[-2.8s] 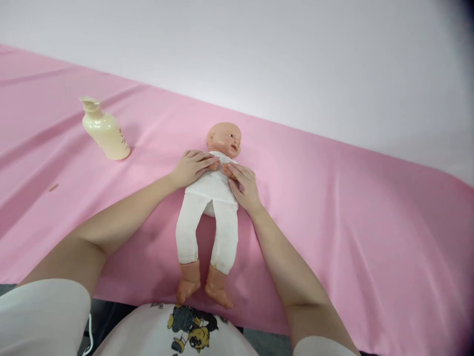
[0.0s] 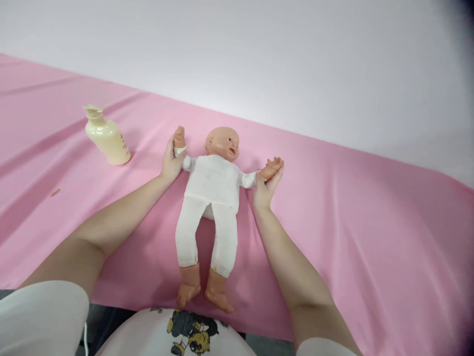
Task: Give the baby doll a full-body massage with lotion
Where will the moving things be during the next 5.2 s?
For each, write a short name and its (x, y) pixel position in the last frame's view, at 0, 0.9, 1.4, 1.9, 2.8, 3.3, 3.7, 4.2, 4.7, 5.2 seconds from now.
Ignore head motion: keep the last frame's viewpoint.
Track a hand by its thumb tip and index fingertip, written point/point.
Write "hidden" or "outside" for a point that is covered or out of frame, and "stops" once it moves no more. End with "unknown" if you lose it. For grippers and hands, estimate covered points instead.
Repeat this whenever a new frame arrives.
left hand: (189, 150)/(179, 133) (199, 164)/(204, 149) (171, 139)/(176, 143) (190, 153)/(176, 130) (195, 165)/(207, 154) (179, 146)/(171, 140) (188, 150)/(168, 136) (192, 162)/(196, 147) (193, 168)/(204, 154) (185, 153)/(180, 148)
right hand: (258, 173)/(283, 160) (237, 180)/(237, 163) (260, 172)/(267, 166) (252, 173)/(275, 158) (241, 181)/(235, 166) (254, 175)/(271, 162) unknown

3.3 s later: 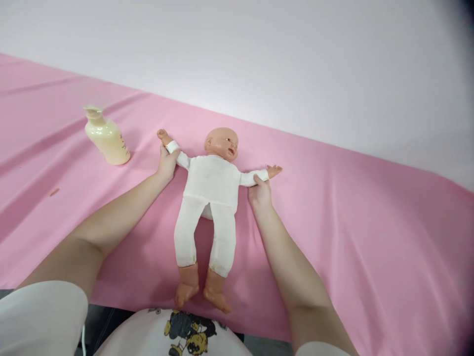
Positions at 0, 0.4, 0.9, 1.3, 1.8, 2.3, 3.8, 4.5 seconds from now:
left hand: (178, 146)/(170, 140) (188, 151)/(168, 136) (192, 162)/(195, 147) (192, 168)/(204, 155) (185, 154)/(180, 149) (189, 153)/(173, 131) (182, 150)/(173, 141) (194, 158)/(176, 130)

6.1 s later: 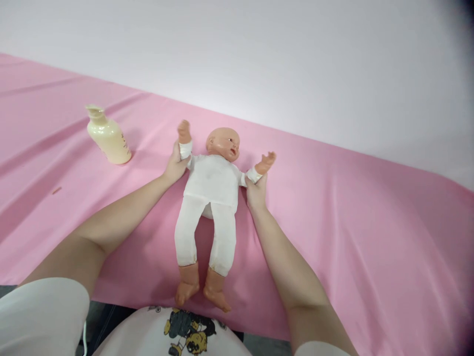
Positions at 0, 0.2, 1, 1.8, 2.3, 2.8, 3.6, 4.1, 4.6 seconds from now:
left hand: (192, 155)/(185, 137) (184, 151)/(175, 142) (186, 148)/(178, 131) (194, 165)/(202, 151) (183, 147)/(178, 140) (196, 159)/(186, 134) (193, 165)/(207, 155) (191, 156)/(181, 135) (190, 154)/(174, 135)

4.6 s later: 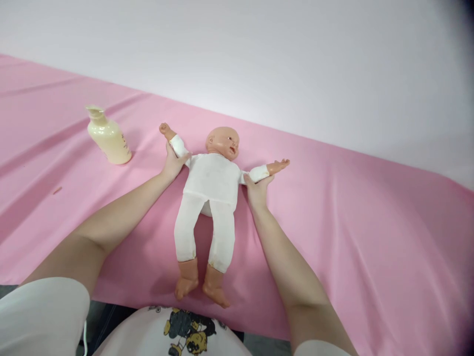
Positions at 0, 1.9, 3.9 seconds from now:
left hand: (190, 154)/(174, 134) (188, 158)/(185, 141) (193, 156)/(185, 132)
right hand: (244, 175)/(277, 161) (248, 174)/(272, 160) (244, 178)/(256, 158)

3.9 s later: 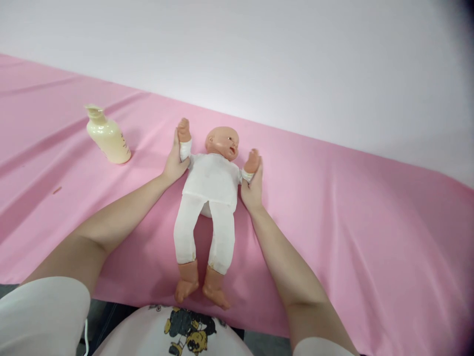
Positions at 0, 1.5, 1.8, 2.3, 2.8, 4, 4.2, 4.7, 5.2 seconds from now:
left hand: (193, 156)/(185, 131) (192, 157)/(187, 134) (191, 165)/(206, 152) (178, 144)/(163, 130) (195, 159)/(196, 139) (187, 151)/(178, 128) (200, 164)/(208, 151) (197, 161)/(202, 144) (175, 143)/(166, 129)
right hand: (243, 178)/(256, 157) (244, 175)/(265, 155) (240, 182)/(236, 163) (254, 173)/(286, 167) (241, 176)/(255, 157) (252, 173)/(275, 158) (239, 178)/(245, 159) (242, 177)/(251, 158) (257, 175)/(277, 165)

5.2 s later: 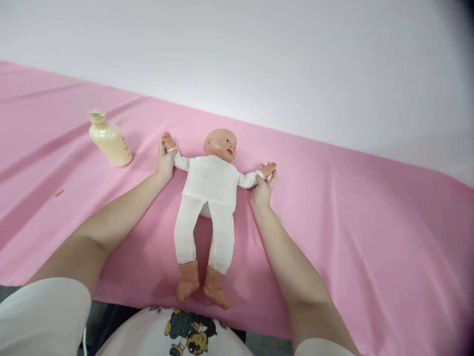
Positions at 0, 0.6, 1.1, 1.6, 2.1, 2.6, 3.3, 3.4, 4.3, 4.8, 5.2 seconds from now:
left hand: (175, 146)/(166, 132) (196, 166)/(207, 152) (196, 165)/(204, 150) unknown
right hand: (256, 176)/(276, 166) (238, 183)/(233, 165) (239, 183)/(236, 163) (258, 177)/(276, 166) (243, 179)/(258, 159) (236, 183)/(241, 161) (242, 171)/(249, 159) (242, 172)/(248, 159) (241, 186)/(247, 186) (239, 181)/(241, 171) (243, 173)/(248, 158)

